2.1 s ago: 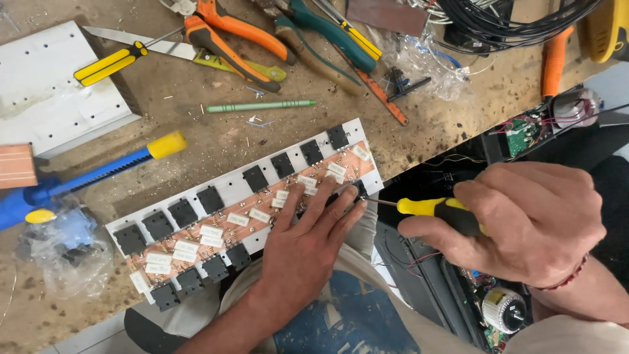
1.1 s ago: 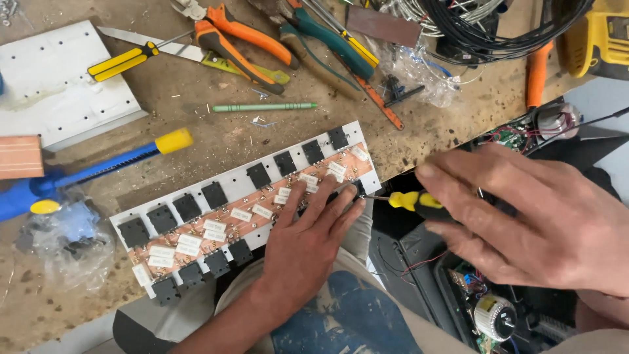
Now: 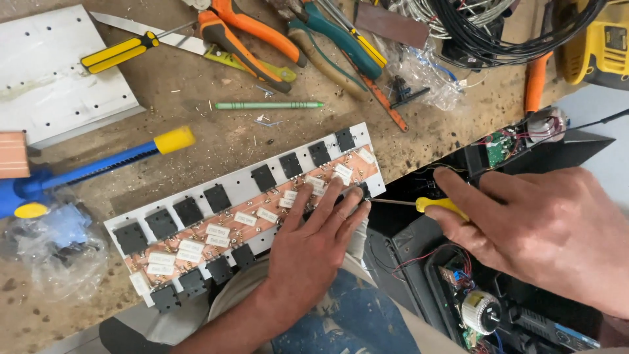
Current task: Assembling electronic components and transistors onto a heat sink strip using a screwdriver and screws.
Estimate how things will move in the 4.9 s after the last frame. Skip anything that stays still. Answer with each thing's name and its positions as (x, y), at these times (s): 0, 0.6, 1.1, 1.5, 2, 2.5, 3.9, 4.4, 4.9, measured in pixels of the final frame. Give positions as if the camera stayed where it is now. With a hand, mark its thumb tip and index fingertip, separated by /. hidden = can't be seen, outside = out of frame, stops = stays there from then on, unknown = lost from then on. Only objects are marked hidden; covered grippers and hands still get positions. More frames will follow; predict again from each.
yellow and black screwdriver with rounded grip: (432, 206) (421, 207) (411, 213) (422, 210) (421, 216) (405, 206) (419, 208) (408, 207) (404, 200)
right hand: (446, 228)/(442, 174) (430, 233)/(432, 194) (430, 232)/(409, 208) (448, 231)/(450, 215) (429, 229)/(424, 210) (442, 222)/(451, 232) (444, 226)/(424, 174) (443, 237)/(448, 224) (437, 200)/(437, 194)

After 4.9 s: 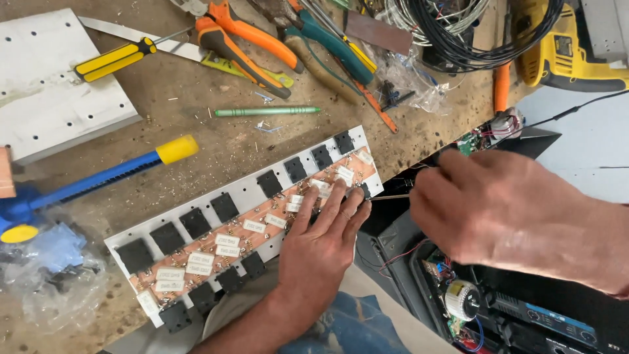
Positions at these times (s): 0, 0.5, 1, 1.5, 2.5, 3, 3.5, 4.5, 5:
yellow and black screwdriver with rounded grip: (405, 197) (408, 200) (409, 198) (411, 202) (404, 203) (419, 198) (411, 198) (578, 177) hidden
heat sink strip with circuit board and transistors: (247, 224) (245, 222) (247, 223) (245, 224) (246, 224) (246, 224) (246, 222) (283, 215) (285, 217)
left hand: (353, 222)/(367, 201) (351, 218)/(367, 200) (354, 223)/(367, 202) (353, 220)/(365, 203) (354, 229)/(367, 204) (350, 226)/(366, 204) (349, 227)/(365, 205) (323, 264)/(328, 228) (220, 314)/(143, 264)
right hand: (435, 195)/(435, 189) (439, 221)/(458, 217) (434, 197)/(443, 197) (414, 213)/(450, 222) (424, 200)/(458, 211) (426, 217)/(428, 190) (427, 213)/(458, 214) (504, 169)/(494, 174) (379, 215)/(378, 152)

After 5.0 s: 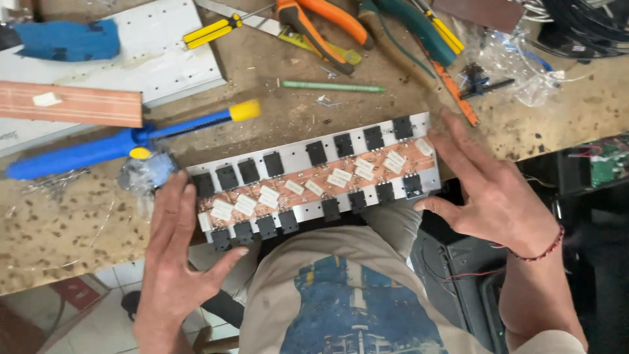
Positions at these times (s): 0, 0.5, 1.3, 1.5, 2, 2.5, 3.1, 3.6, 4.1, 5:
yellow and black screwdriver with rounded grip: hidden hidden hidden hidden (503, 37) (501, 54) (499, 74) stops
heat sink strip with circuit board and transistors: (313, 181) (326, 175) (340, 159) (324, 165) stops
left hand: (246, 247)/(191, 186) (251, 248)/(182, 201) (269, 240)/(205, 204) (270, 244)/(216, 201) (268, 245)/(219, 196) (100, 267)/(61, 267) (132, 205)/(78, 183) (131, 207)/(81, 183) (130, 205)/(82, 184) (120, 200)/(107, 182)
right hand: (417, 205)/(428, 136) (434, 184)/(423, 126) (457, 149)/(448, 100) (499, 106)/(494, 77) (488, 21)/(495, 6) (316, 126)/(304, 111) (173, 179)/(173, 175) (150, 176)/(158, 185) (157, 186)/(159, 181) (147, 197)/(128, 179)

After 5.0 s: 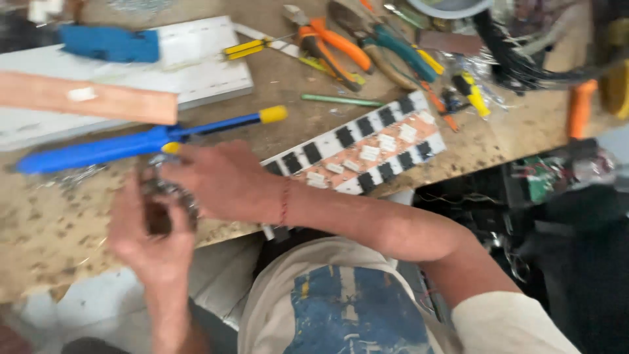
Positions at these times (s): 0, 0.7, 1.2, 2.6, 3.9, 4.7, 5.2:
small blue insulating pad: hidden (183, 168) (314, 233) (294, 250) (240, 245) (255, 232) (256, 231)
left hand: (160, 189)/(148, 172) (155, 214)/(132, 191) (283, 250)/(241, 197) (280, 239)/(242, 175) (235, 250)/(225, 233) (253, 235)/(243, 227) (244, 245)/(232, 228)
right hand: (173, 194)/(158, 175) (195, 164)/(183, 161) (323, 230)/(318, 217) (301, 252)/(301, 233) (265, 206)/(245, 204) (259, 205)/(245, 202) (262, 202)/(249, 200)

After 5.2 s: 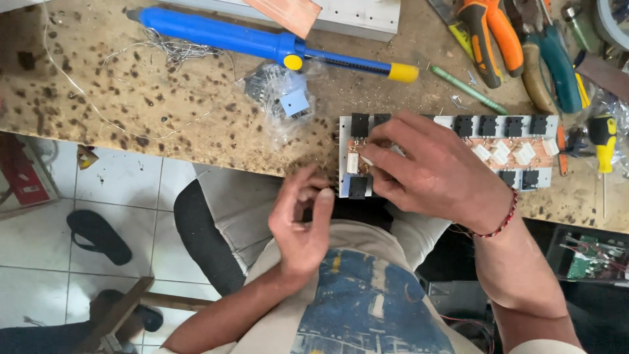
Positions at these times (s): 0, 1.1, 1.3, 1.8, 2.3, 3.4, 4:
small blue insulating pad: (345, 185) (352, 191) (351, 192) (354, 196) (351, 190) (350, 190) (353, 194)
left hand: (328, 193)/(322, 171) (357, 226)/(357, 204) (358, 227)/(359, 206) (352, 222)/(353, 200) (351, 219)/(353, 198) (361, 206)/(332, 167) (349, 199)/(334, 161)

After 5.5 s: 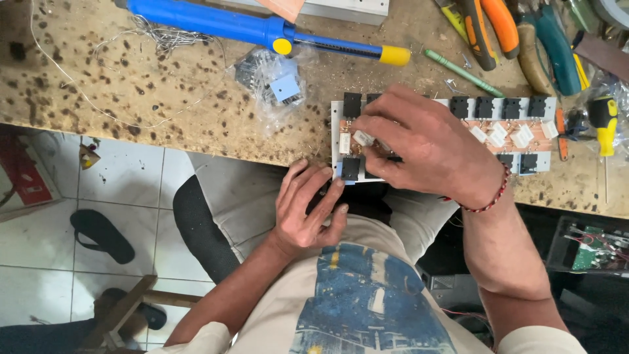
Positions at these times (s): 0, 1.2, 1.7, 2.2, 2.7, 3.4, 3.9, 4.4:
heat sink strip with circuit board and transistors: (442, 138) (445, 139) (443, 135) (443, 134) (443, 133) (442, 133) (444, 133) (446, 123)
left hand: (341, 205)/(342, 184) (336, 195)/(323, 166) (336, 193)/(326, 168) (334, 204)/(327, 174) (333, 205)/(327, 172) (333, 204)/(323, 170) (325, 197)/(304, 165) (333, 167)/(344, 127)

